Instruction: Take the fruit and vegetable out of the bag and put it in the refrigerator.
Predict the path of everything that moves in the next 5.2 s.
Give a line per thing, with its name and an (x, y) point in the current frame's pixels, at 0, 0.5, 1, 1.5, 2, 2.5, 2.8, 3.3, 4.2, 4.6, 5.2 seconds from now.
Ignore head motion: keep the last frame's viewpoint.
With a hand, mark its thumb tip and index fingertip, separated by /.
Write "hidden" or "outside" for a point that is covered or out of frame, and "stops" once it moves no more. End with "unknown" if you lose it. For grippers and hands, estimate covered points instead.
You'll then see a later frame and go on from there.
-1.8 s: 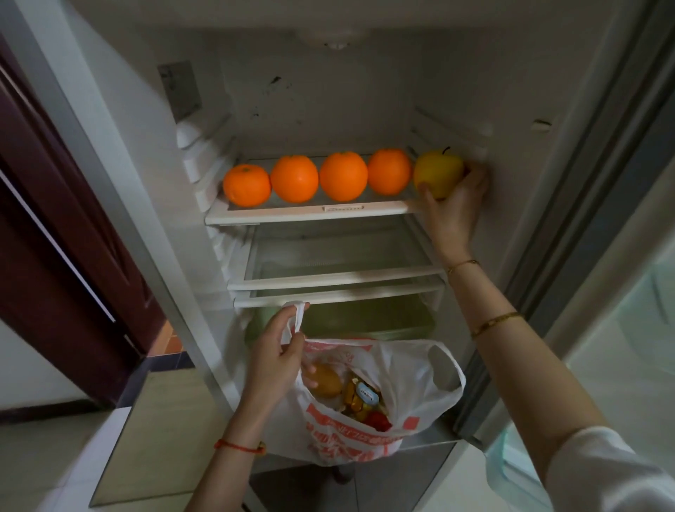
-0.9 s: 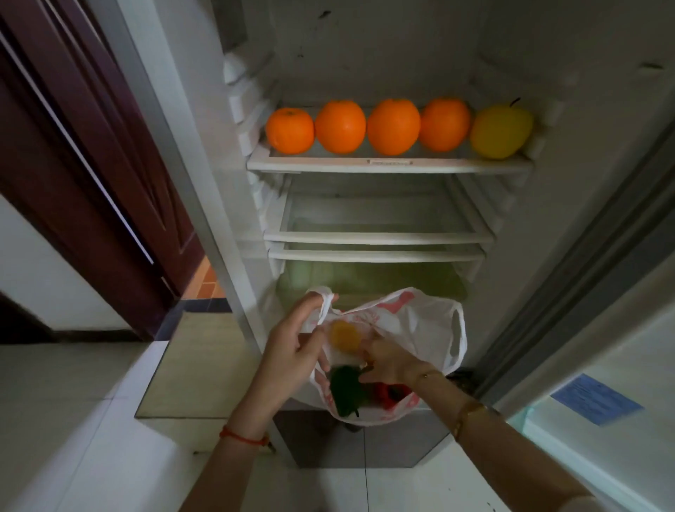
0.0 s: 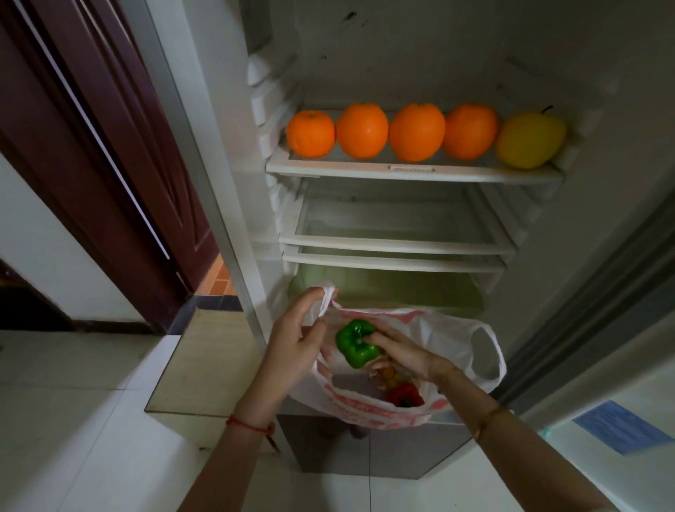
green bell pepper: (358, 343) (376, 292) (339, 206) (316, 199) stops
red bell pepper: (404, 396) (404, 396) (404, 396) (404, 396) (404, 396) (393, 405) (392, 401) (393, 255) (357, 204) stops
white plastic bag with red print: (392, 366) (396, 370) (372, 357) (366, 352) (388, 364) (398, 371) (402, 373) (386, 364) (375, 351) (385, 353) (385, 349)
left hand: (323, 318)/(336, 289) (329, 304)/(340, 277) (320, 300)/(328, 270) (317, 303)/(327, 274) (330, 317)/(341, 287) (339, 340)/(350, 310) (336, 336)/(350, 309) (329, 316)/(340, 287) (318, 303)/(331, 275) (320, 309)/(334, 281) (311, 317)/(318, 288)
right hand: (360, 338)/(355, 323) (379, 314)/(371, 286) (329, 220)/(351, 199) (311, 208)/(336, 188) (368, 311)/(365, 320) (390, 424)/(393, 357) (389, 415)/(394, 358) (378, 264)/(404, 229) (354, 215)/(384, 200) (355, 334)/(357, 333) (356, 344)/(361, 318)

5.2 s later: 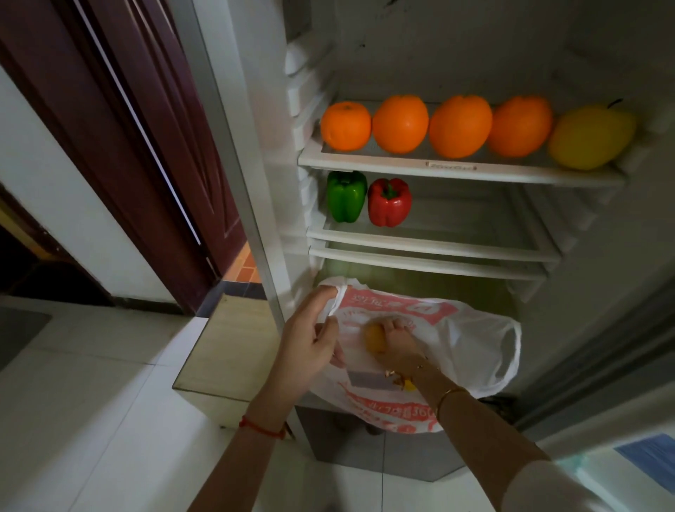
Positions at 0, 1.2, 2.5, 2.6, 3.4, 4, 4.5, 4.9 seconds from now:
small yellow potato: (376, 338) (434, 206) (426, 209) stops
gold-wrapped candy with blue label: (424, 369) (424, 369) (419, 369) (416, 366) (401, 353) (391, 343) (397, 328) (485, 353)
white plastic bag with red print: (411, 356) (413, 361) (422, 375) (423, 374) (407, 356) (394, 347) (409, 353) (416, 365)
left hand: (335, 316)/(345, 288) (366, 302)/(377, 273) (357, 341)/(369, 311) (356, 341)/(368, 312) (350, 318)/(365, 290) (345, 309)/(359, 282) (356, 313)/(373, 284) (410, 321)/(426, 293)
right hand: (379, 345)/(385, 318) (422, 212)/(450, 194) (420, 386)/(422, 347) (419, 366)/(417, 343) (396, 350)/(403, 346) (375, 348)/(391, 332) (390, 331)/(402, 331) (474, 350)/(486, 352)

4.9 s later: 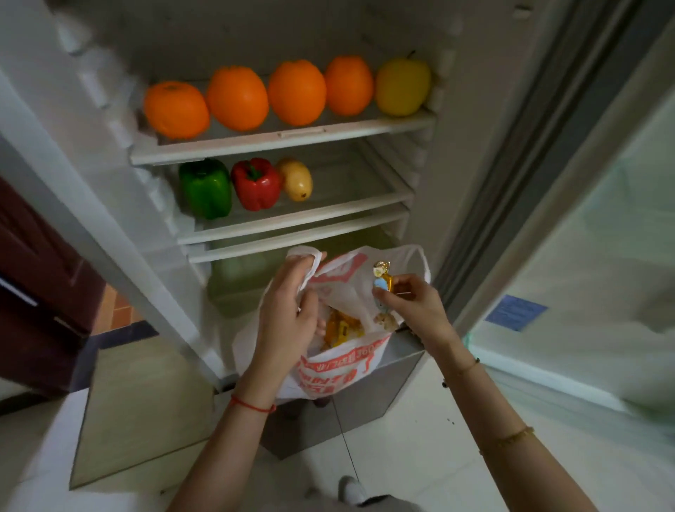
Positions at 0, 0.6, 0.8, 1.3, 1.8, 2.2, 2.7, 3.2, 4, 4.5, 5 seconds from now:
gold-wrapped candy with blue label: (383, 287) (507, 354) (489, 351) (477, 357) (477, 351) stops
gold-wrapped candy with yellow label: hidden hidden hidden (346, 336) (346, 336) (331, 330) (317, 316) (320, 305) (490, 337) (482, 350) (480, 353)
white plastic bag with red print: (332, 322) (350, 325) (351, 328) (348, 326) (335, 325) (329, 318) (314, 316) (324, 313) (359, 326) (356, 328) (350, 324)
left hand: (314, 286)/(320, 255) (355, 291)/(360, 259) (351, 291)/(359, 257) (345, 294)/(346, 259) (317, 295)/(319, 261) (300, 298)/(299, 263) (277, 300)/(275, 267) (295, 290)/(300, 258) (367, 287)/(368, 253) (366, 297)/(367, 264) (353, 295)/(354, 264)
right hand: (375, 288)/(384, 287) (498, 349)/(509, 367) (479, 347)/(486, 362) (474, 349)/(492, 360) (370, 290)/(372, 297) (331, 334)/(340, 329) (316, 319)/(314, 312) (317, 300)/(323, 315) (489, 337)/(489, 353) (471, 350)/(487, 360) (479, 347)/(495, 358)

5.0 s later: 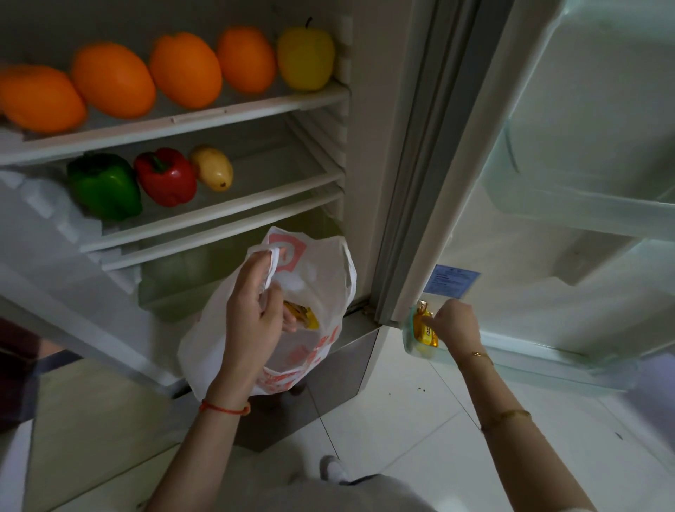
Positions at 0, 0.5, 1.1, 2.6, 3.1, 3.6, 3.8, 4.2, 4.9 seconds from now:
gold-wrapped candy: (303, 315) (303, 315) (293, 301) (344, 291) (445, 320) (425, 322) (427, 321) (422, 314) (422, 314)
white plastic bag with red print: (277, 315) (262, 313) (262, 303) (288, 314) (303, 316) (297, 314) (296, 313) (291, 315) (226, 351)
left hand: (278, 284)/(276, 251) (240, 291)/(238, 255) (221, 284)/(216, 250) (282, 283)/(281, 247) (309, 284)/(309, 248) (302, 288)/(303, 252) (300, 288)/(299, 253) (284, 290)/(283, 252) (118, 363)/(111, 323)
right hand: (423, 318)/(438, 327) (295, 287)/(297, 293) (282, 303)/(297, 294) (338, 294)/(342, 289) (438, 317)/(441, 326) (414, 324)/(430, 326) (423, 310)/(441, 311) (333, 279)/(351, 263) (224, 285)/(251, 294)

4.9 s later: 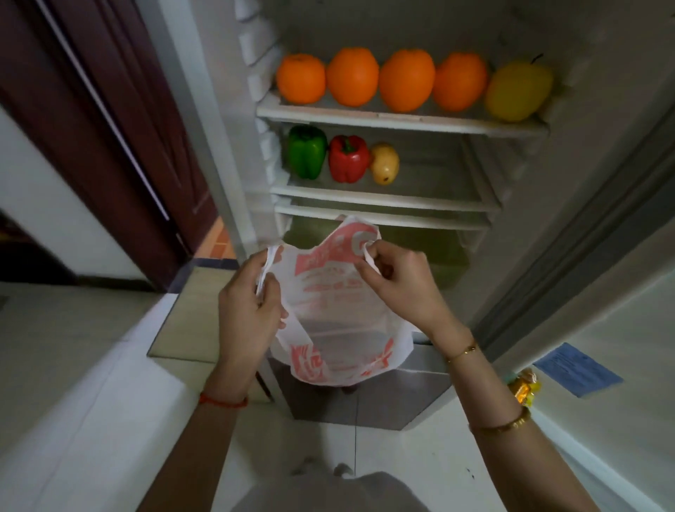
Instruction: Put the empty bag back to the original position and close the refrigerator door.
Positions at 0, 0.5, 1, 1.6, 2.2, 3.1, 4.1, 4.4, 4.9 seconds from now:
white plastic bag with red print: (337, 308) (248, 357) (192, 378) (186, 303) (223, 296) (221, 305) stops
left hand: (267, 276)/(276, 247) (115, 313)/(126, 301) (36, 306)/(49, 300) (78, 267)/(81, 270) (172, 279)/(175, 283) (132, 251)/(134, 238) (179, 339)/(200, 322) (226, 449)/(256, 421) outside
right hand: (358, 259)/(375, 275) (229, 283)/(263, 286) (157, 274)/(174, 284) (170, 227)/(174, 230) (216, 256)/(214, 241) (190, 251)/(205, 235) (221, 421)/(255, 397) outside outside

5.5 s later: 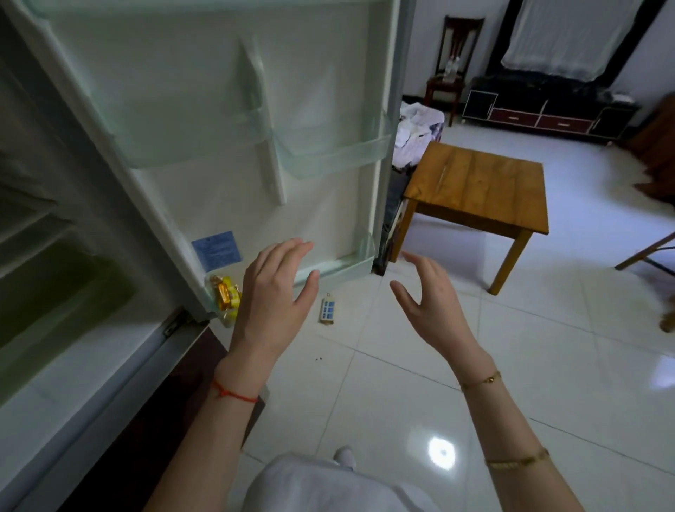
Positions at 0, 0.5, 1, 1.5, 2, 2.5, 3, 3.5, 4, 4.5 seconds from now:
refrigerator door: (237, 132) (237, 132) (237, 132) (237, 132) (237, 132) (264, 163) (178, 254) (42, 274) outside outside
left hand: (311, 270)/(307, 245) (372, 160)/(369, 131) (399, 152)/(385, 133) (406, 172)/(392, 147) (469, 204)/(457, 171) (498, 302)/(481, 261) (472, 473)/(426, 438) outside outside outside
right hand: (391, 283)/(402, 252) (416, 178)/(424, 155) (414, 138)/(414, 122) (421, 145)/(414, 130) (450, 169)/(439, 156) (474, 247)/(471, 227) (463, 412)/(436, 397) outside outside outside

